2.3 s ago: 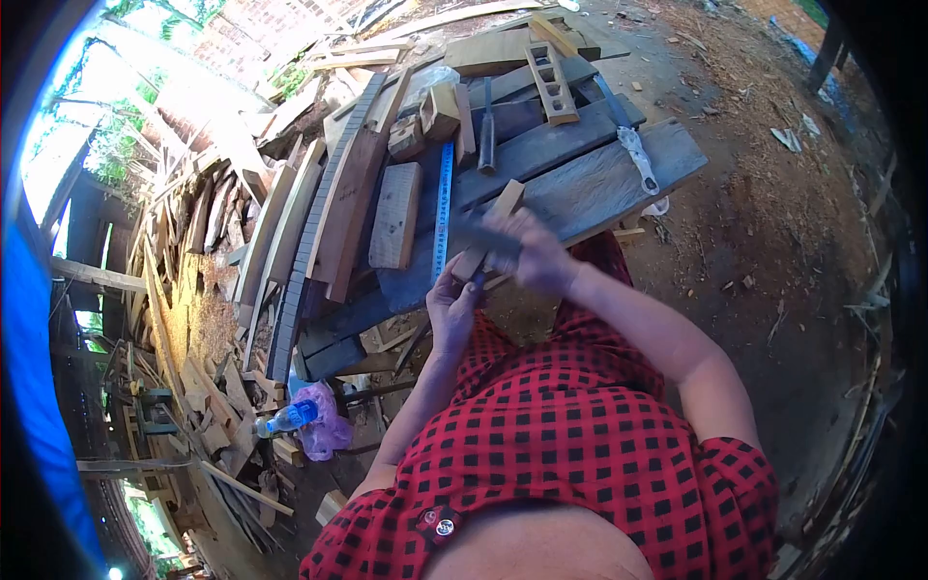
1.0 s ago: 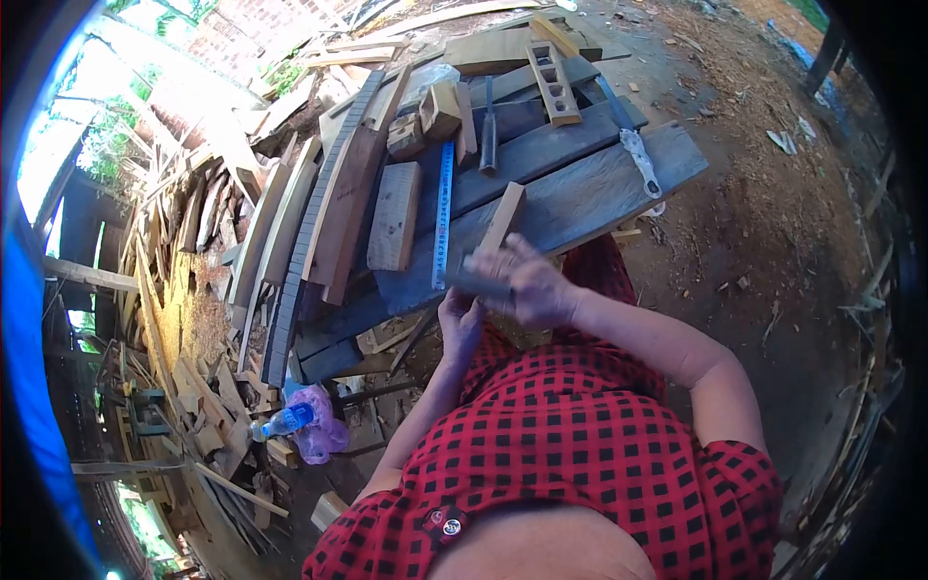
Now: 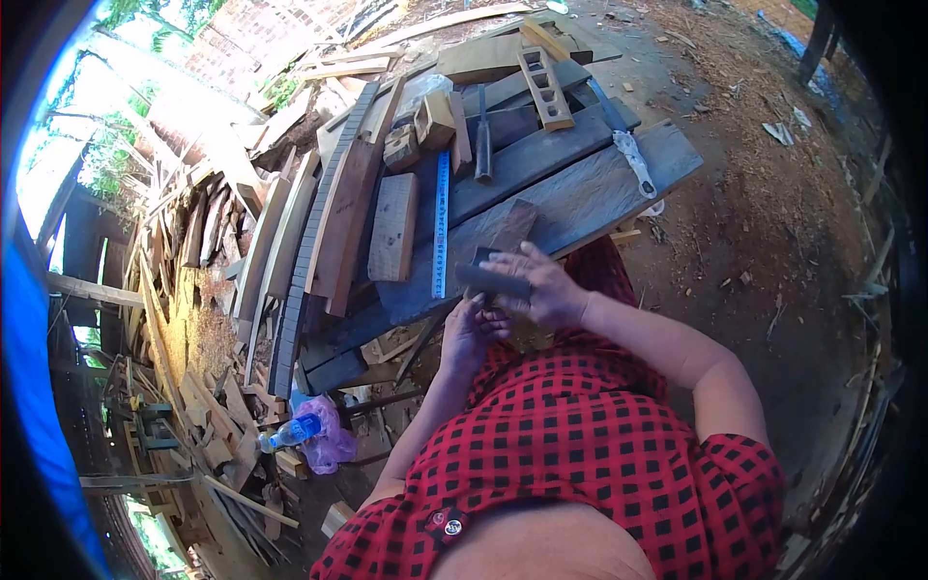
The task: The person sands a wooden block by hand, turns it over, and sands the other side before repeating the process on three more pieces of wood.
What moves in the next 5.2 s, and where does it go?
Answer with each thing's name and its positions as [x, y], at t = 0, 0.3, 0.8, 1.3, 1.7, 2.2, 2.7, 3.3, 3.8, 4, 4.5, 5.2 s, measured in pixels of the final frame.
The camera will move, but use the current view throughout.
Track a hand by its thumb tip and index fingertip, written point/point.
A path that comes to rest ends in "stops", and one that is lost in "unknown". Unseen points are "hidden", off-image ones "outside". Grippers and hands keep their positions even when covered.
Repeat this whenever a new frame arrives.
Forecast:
dark sanding block: [493, 278] [547, 175] [556, 172] [554, 169] [553, 167] [553, 164] [552, 167] [553, 168] [553, 166] [553, 166] [557, 165] [649, 145]
narrow brown wood piece: [503, 246] [499, 255] [483, 136] [518, 114] stops
wide thick wooden block: [480, 58] [480, 58] [480, 58] [480, 58] [480, 58] [480, 58] [480, 58] [491, 57] [495, 47] [497, 43] outside [517, 193]
left hand: [476, 295]/[485, 300] [475, 290]/[487, 296] [467, 143]/[479, 153] [526, 121]/[520, 129] [479, 58]/[477, 63] [427, 42]/[428, 50] [432, 54]/[434, 68] [456, 56]/[451, 72] [464, 45]/[459, 63] [473, 31]/[476, 44] outside [448, 215]/[456, 211]
right hand: [505, 293]/[492, 264] [551, 197]/[554, 176] [558, 195]/[564, 164] unknown

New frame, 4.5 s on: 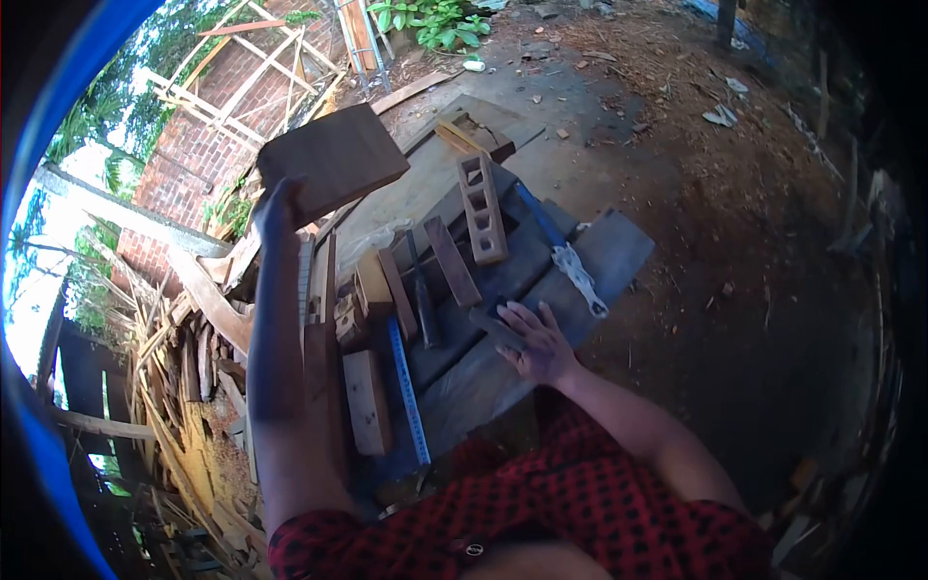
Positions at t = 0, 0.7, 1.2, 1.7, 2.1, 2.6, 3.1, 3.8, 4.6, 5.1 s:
dark sanding block: [497, 326] [585, 295] [541, 324] [522, 337] [464, 415] [434, 437] [451, 442] [462, 454] [499, 321] [479, 433]
wide thick wooden block: [334, 161] [461, 390] [493, 376] [489, 388] [497, 377] [499, 366] [501, 368] [502, 371] [493, 383] [500, 375]
left hand: [293, 177]/[294, 183] [404, 425]/[411, 414] [451, 407]/[443, 395] [490, 444]/[431, 407] [487, 443]/[431, 410] [485, 433]/[436, 405] [488, 439]/[434, 407] stops
right hand: [504, 349]/[500, 319] [576, 312]/[572, 317] [534, 346]/[543, 320] [526, 356]/[537, 321] [479, 429]/[465, 404] [448, 448]/[436, 430] [461, 460]/[449, 438] [478, 468]/[464, 446] [503, 342]/[507, 312] [491, 454]/[477, 425]

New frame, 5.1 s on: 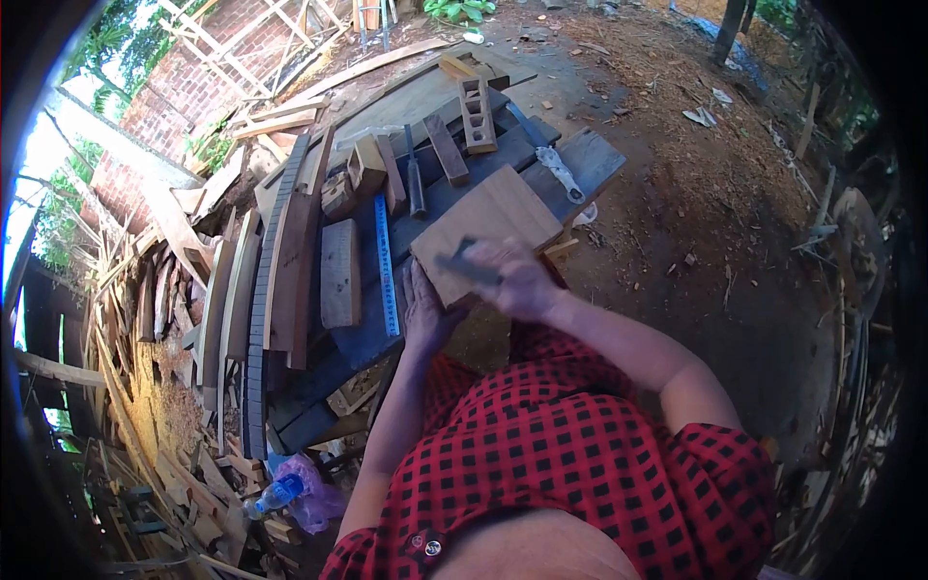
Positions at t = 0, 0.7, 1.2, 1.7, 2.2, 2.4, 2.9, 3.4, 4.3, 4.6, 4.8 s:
dark sanding block: [467, 265] [527, 245] [467, 236] [413, 290] [434, 278] [487, 262] [434, 285] [409, 285] [534, 203] [432, 292] [510, 168]
right hand: [477, 292]/[466, 257] [535, 266]/[529, 242] [474, 260]/[468, 230] [431, 309]/[416, 283] [449, 299]/[441, 268] [498, 287]/[492, 256] [452, 306]/[439, 274] [433, 294]/[417, 269] [530, 229]/[535, 206] [452, 306]/[439, 275] [509, 189]/[518, 175]

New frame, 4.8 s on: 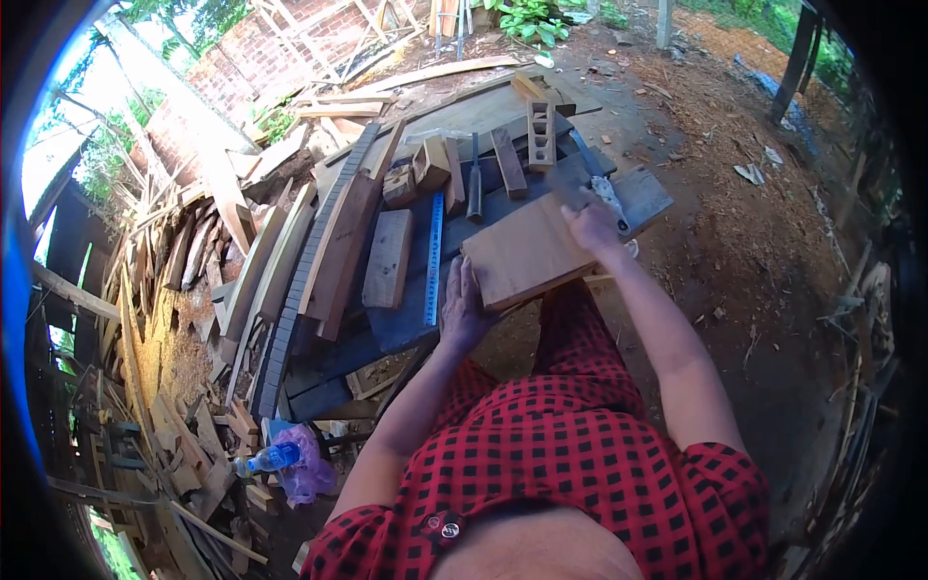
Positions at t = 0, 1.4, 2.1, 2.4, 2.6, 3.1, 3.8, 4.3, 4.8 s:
dark sanding block: [567, 190] [553, 167] [553, 166] [520, 210] [462, 263] [541, 154] [543, 155] [526, 191] [542, 151]
wide thick wooden block: [528, 251] [514, 223] [511, 224] [510, 228] [521, 208] [511, 223] stops
left hand: [499, 312]/[467, 261] [500, 273]/[478, 252] stops
right hand: [563, 208]/[573, 198] [555, 189]/[560, 158] [548, 188]/[555, 157] [509, 227]/[511, 192] [478, 278]/[460, 254] [542, 176]/[546, 145] [542, 176]/[546, 144] [524, 207]/[523, 174] [545, 169]/[547, 142]

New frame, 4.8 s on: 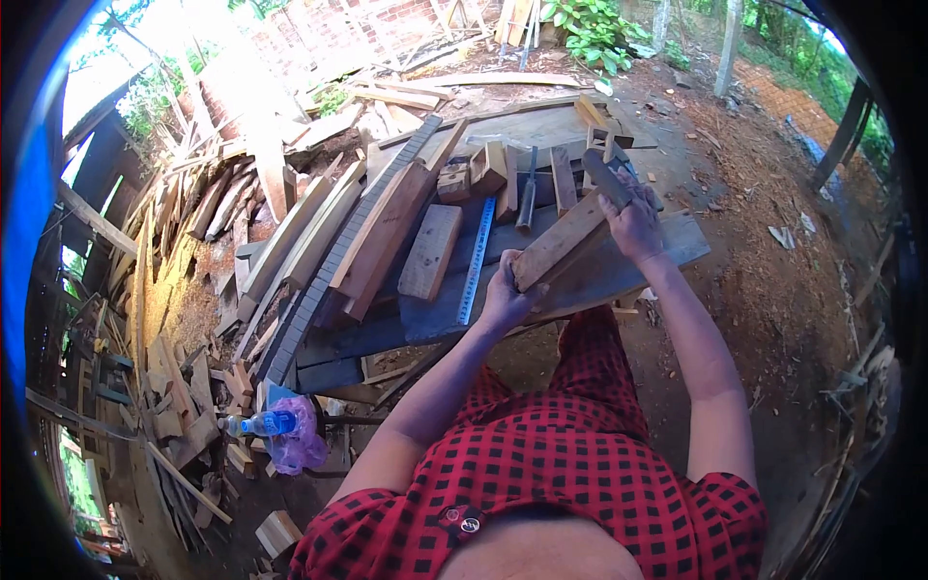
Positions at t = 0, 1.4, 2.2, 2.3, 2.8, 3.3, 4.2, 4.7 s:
dark sanding block: [606, 178] [634, 200] [593, 229] [574, 243] [564, 215] [564, 200] [551, 237] [505, 243]
wide thick wooden block: [561, 241] [550, 246] [533, 260] [534, 260] [532, 258] [531, 258] [534, 261] [540, 259]
left hand: [544, 286]/[527, 260] [515, 267]/[517, 259] [497, 294]/[508, 291] stops
right hand: [606, 196]/[612, 171] [623, 217]/[626, 222] [584, 249]/[596, 224] [567, 261]/[578, 235] [556, 237]/[567, 209] [564, 218]/[574, 192] [549, 256]/[550, 224] [509, 264]/[500, 232]

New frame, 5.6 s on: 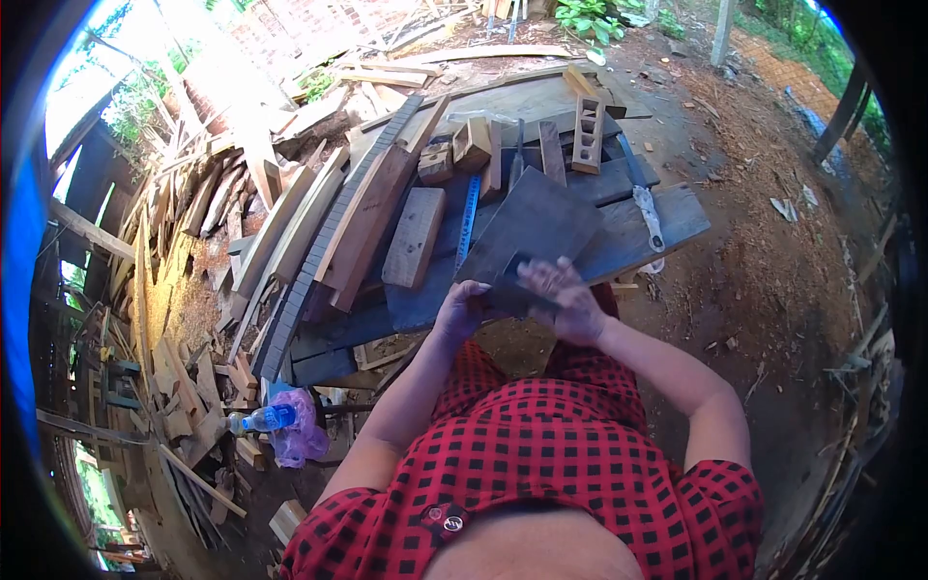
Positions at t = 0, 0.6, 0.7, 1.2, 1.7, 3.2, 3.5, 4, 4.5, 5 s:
dark sanding block: [525, 287] [510, 263] [543, 204] [510, 216] [529, 187] [580, 214] [511, 285] [481, 271] hidden hidden
wide thick wooden block: [531, 239] [531, 235] [522, 247] [516, 263] [505, 263] [514, 257] [520, 250] [521, 247] [513, 256] [508, 261]
left hand: [485, 287]/[492, 283] [479, 284]/[495, 279] [480, 286]/[494, 279] [481, 284]/[487, 283] [474, 291]/[474, 275] [479, 288]/[476, 270] stops
right hand: [542, 296]/[534, 261] [519, 283]/[506, 249] [541, 226]/[540, 194] [516, 230]/[513, 200] [530, 203]/[536, 177] [558, 248]/[561, 227] [515, 304]/[509, 272] [487, 273]/[479, 246] unknown

